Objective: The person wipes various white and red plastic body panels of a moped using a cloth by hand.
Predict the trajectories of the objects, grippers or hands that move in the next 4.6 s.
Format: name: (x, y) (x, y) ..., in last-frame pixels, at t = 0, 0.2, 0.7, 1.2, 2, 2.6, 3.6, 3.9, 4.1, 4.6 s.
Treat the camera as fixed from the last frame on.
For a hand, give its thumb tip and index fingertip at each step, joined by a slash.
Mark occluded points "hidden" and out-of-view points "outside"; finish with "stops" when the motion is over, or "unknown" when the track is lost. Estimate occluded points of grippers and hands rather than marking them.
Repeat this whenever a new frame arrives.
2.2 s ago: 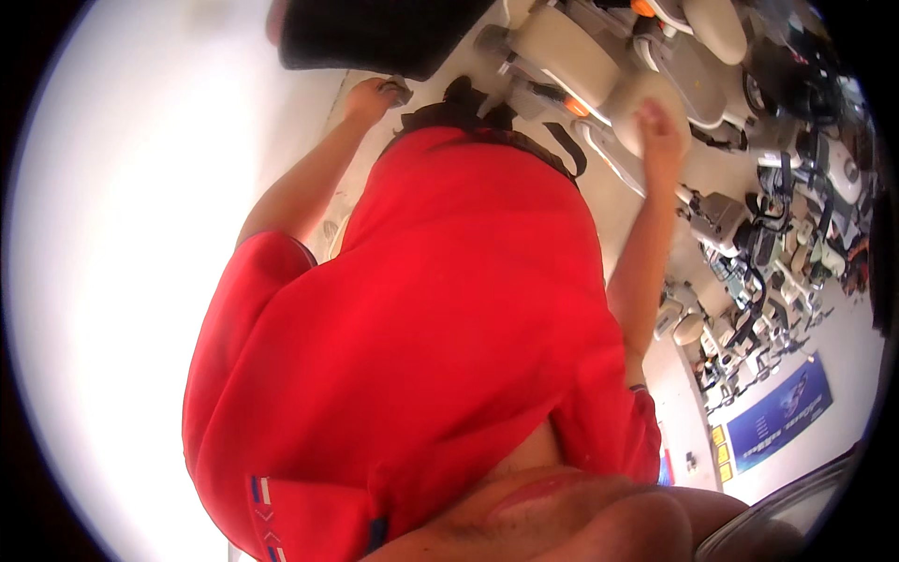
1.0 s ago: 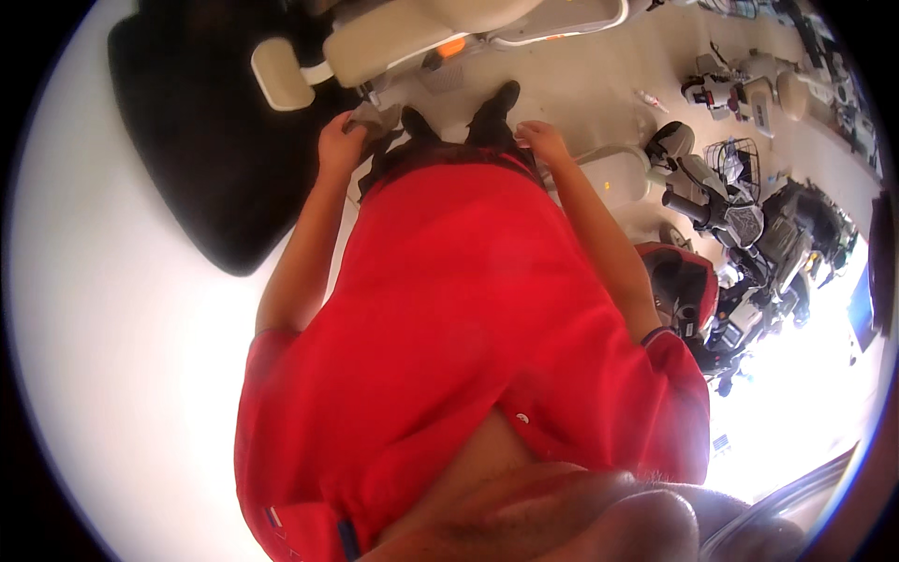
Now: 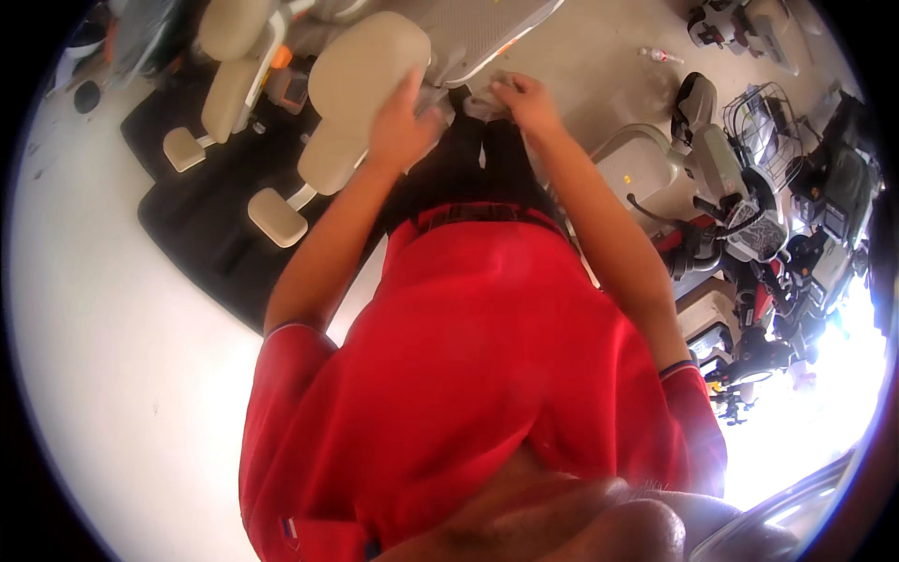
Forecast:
small grey cloth: (487, 98) (532, 73) (511, 12) (498, 18) outside (474, 66) (495, 20) outside (433, 44) (486, 52)
left hand: (434, 110)/(414, 67) (377, 60)/(353, 34) (389, 52)/(372, 29) (387, 61)/(373, 41) (386, 65)/(373, 46) (387, 66)/(373, 45) (384, 70)/(367, 49) (388, 70)/(375, 51) (389, 71)/(375, 51) (387, 63)/(372, 42)
right hand: (488, 82)/(488, 82) (530, 61)/(535, 66) (505, 13)/outside (499, 21)/(506, 13) outside (477, 71)/(482, 67) (501, 24)/(503, 21) outside (445, 45)/(444, 41) (493, 59)/(498, 56)

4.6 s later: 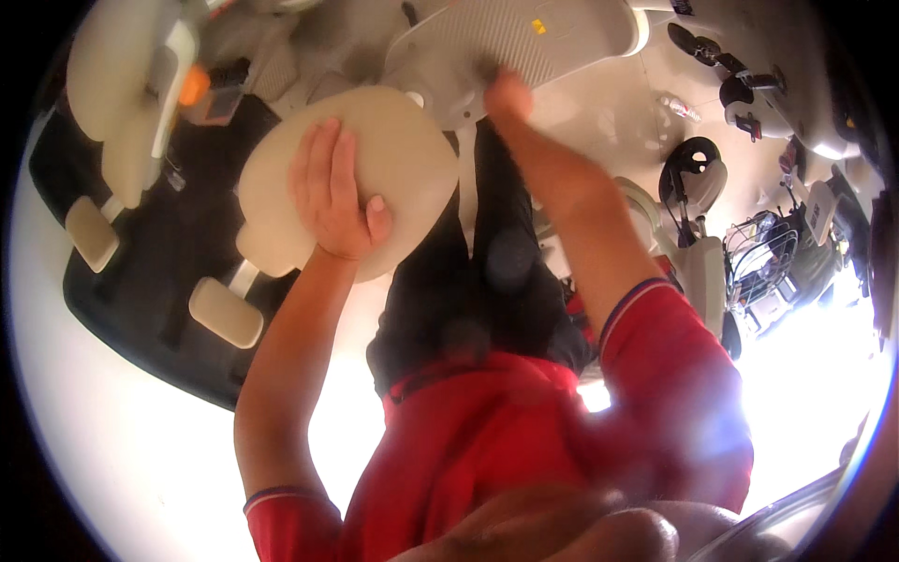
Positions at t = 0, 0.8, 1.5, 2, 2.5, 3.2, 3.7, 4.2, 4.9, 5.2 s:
small grey cloth: (489, 70) (481, 174) (518, 295) (562, 319) (569, 318) (596, 261) (623, 189) (574, 207) (556, 235) hidden
left hand: (378, 190)/(347, 128) (331, 119)/(308, 69) (307, 69)/(291, 18) (446, 236)/(437, 226) (576, 334)/(580, 320) (597, 264)/(606, 254) (619, 191)/(629, 180) (581, 206)/(590, 205) (557, 232)/(563, 227) (621, 217)/(624, 211)
right hand: (497, 83)/(502, 77) (477, 184)/(491, 176) (514, 303)/(517, 297) (553, 323)/(559, 325) (560, 321)/(567, 320) (540, 341)/(549, 342) (538, 349)/(547, 350) stops

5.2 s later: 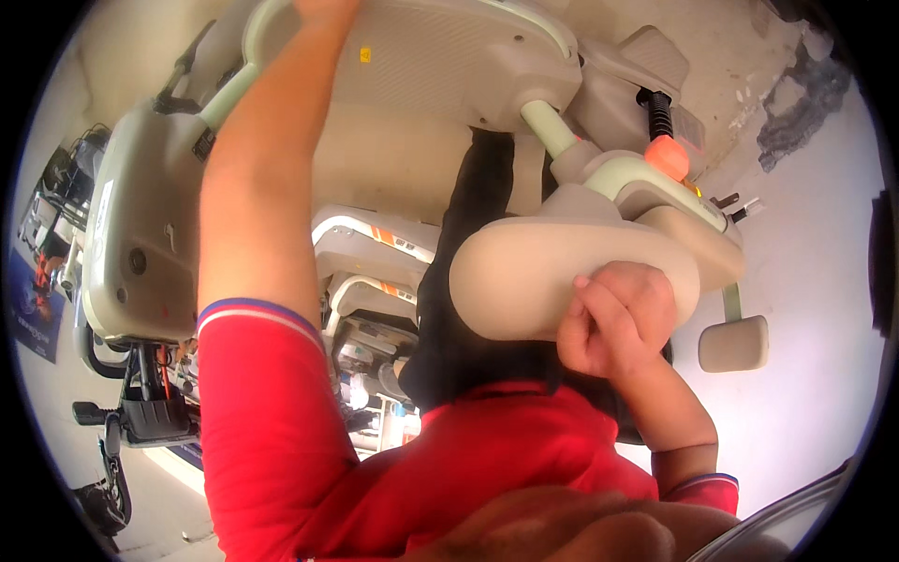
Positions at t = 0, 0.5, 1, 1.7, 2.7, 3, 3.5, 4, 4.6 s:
small grey cloth: hidden hidden hidden (439, 57) (440, 120) (345, 181) (565, 471) (515, 487) (499, 468)
left hand: outside (548, 23)/(545, 24) (358, 7)/outside (427, 83)/(427, 66) (404, 96)/(408, 98) (315, 176)/(308, 156) (557, 527)/(564, 513) (504, 485)/(494, 478) (490, 464)/(493, 440)
right hand: (588, 299)/(582, 284) (577, 307)/(577, 286) (581, 303)/(577, 285) (601, 291)/(592, 275) (570, 253)/(564, 243) (556, 221)/(554, 181) (585, 433)/(575, 402) (515, 496)/(500, 481) (502, 484)/(481, 471)

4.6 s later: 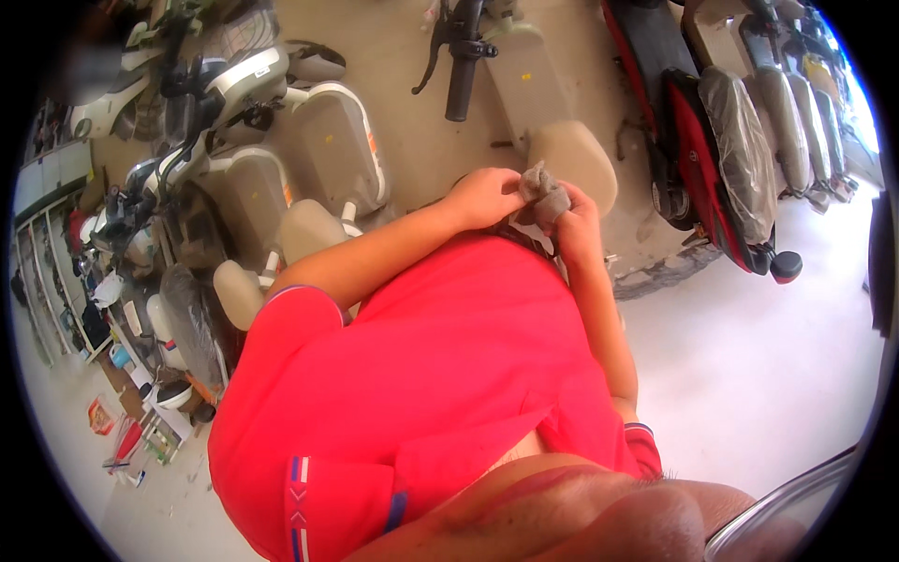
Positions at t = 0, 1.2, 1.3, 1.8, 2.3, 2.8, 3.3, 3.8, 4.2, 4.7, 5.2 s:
small grey cloth: (542, 198) (631, 347) (620, 352) (560, 349) (616, 319) (610, 299) (639, 261) (645, 251) (724, 223) (732, 212) (729, 215)
left hand: (530, 198)/(525, 196) (533, 248)/(529, 243) (529, 257)/(524, 250) (536, 262)/(529, 256) (513, 296)/(507, 292) (509, 344)/(501, 339) (532, 334)/(524, 331) (572, 349)/(563, 346) (622, 321)/(614, 320) (641, 284)/(630, 281) (668, 224)/(655, 217)
right hand: (549, 203)/(540, 185) (631, 352)/(634, 347) (623, 355)/(624, 350) (566, 353)/(565, 350) (620, 324)/(617, 319) (614, 292)/(610, 291) (644, 262)/(642, 258) (651, 255)/(647, 250) (727, 224)/(733, 213) (723, 212)/(735, 200) (719, 218)/(729, 207)

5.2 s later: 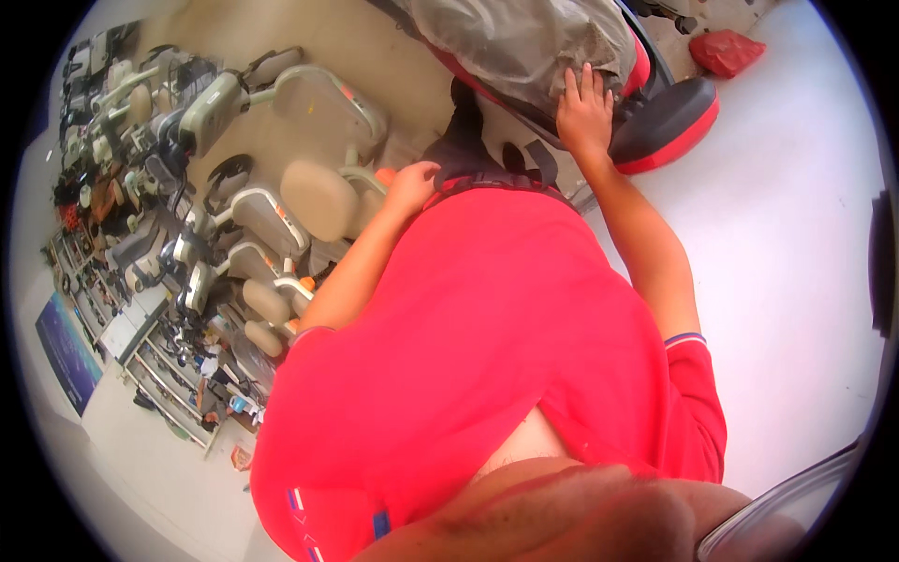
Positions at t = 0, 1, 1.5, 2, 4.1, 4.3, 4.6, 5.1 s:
small grey cloth: (579, 81) (597, 105) (526, 11) outside outside outside outside hidden
left hand: (443, 172)/(433, 170) (380, 44)/(380, 45) outside outside outside outside outside outside
right hand: (561, 98)/(569, 72) (593, 110)/(599, 97) (519, 11)/(536, 4) outside unknown

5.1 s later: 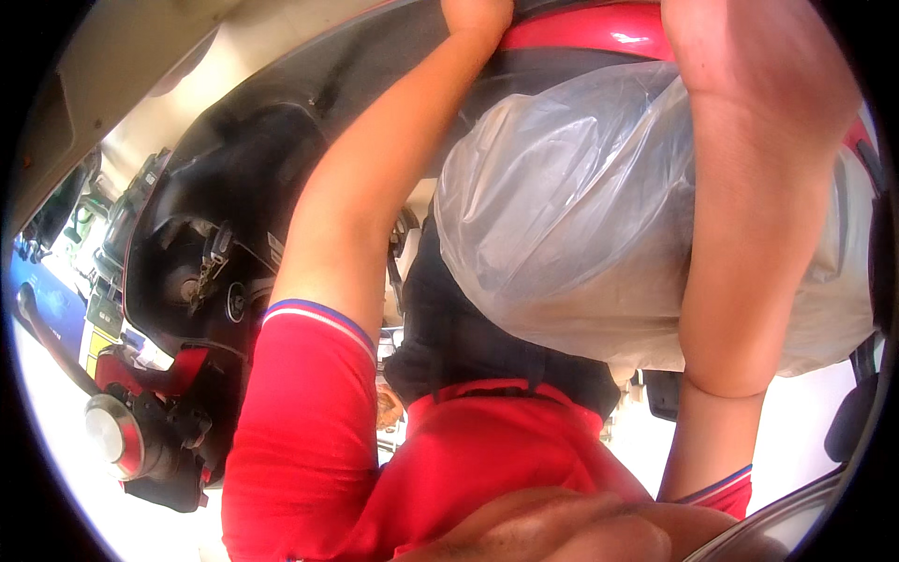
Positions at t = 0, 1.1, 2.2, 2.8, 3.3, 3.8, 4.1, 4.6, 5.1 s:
small grey cloth: hidden (412, 48) hidden outside (838, 135) (824, 128) (814, 124) (798, 118) (850, 170)
left hand: outside (399, 52)/(391, 43) (433, 55)/(430, 47) outside (837, 91)/(817, 75) unknown

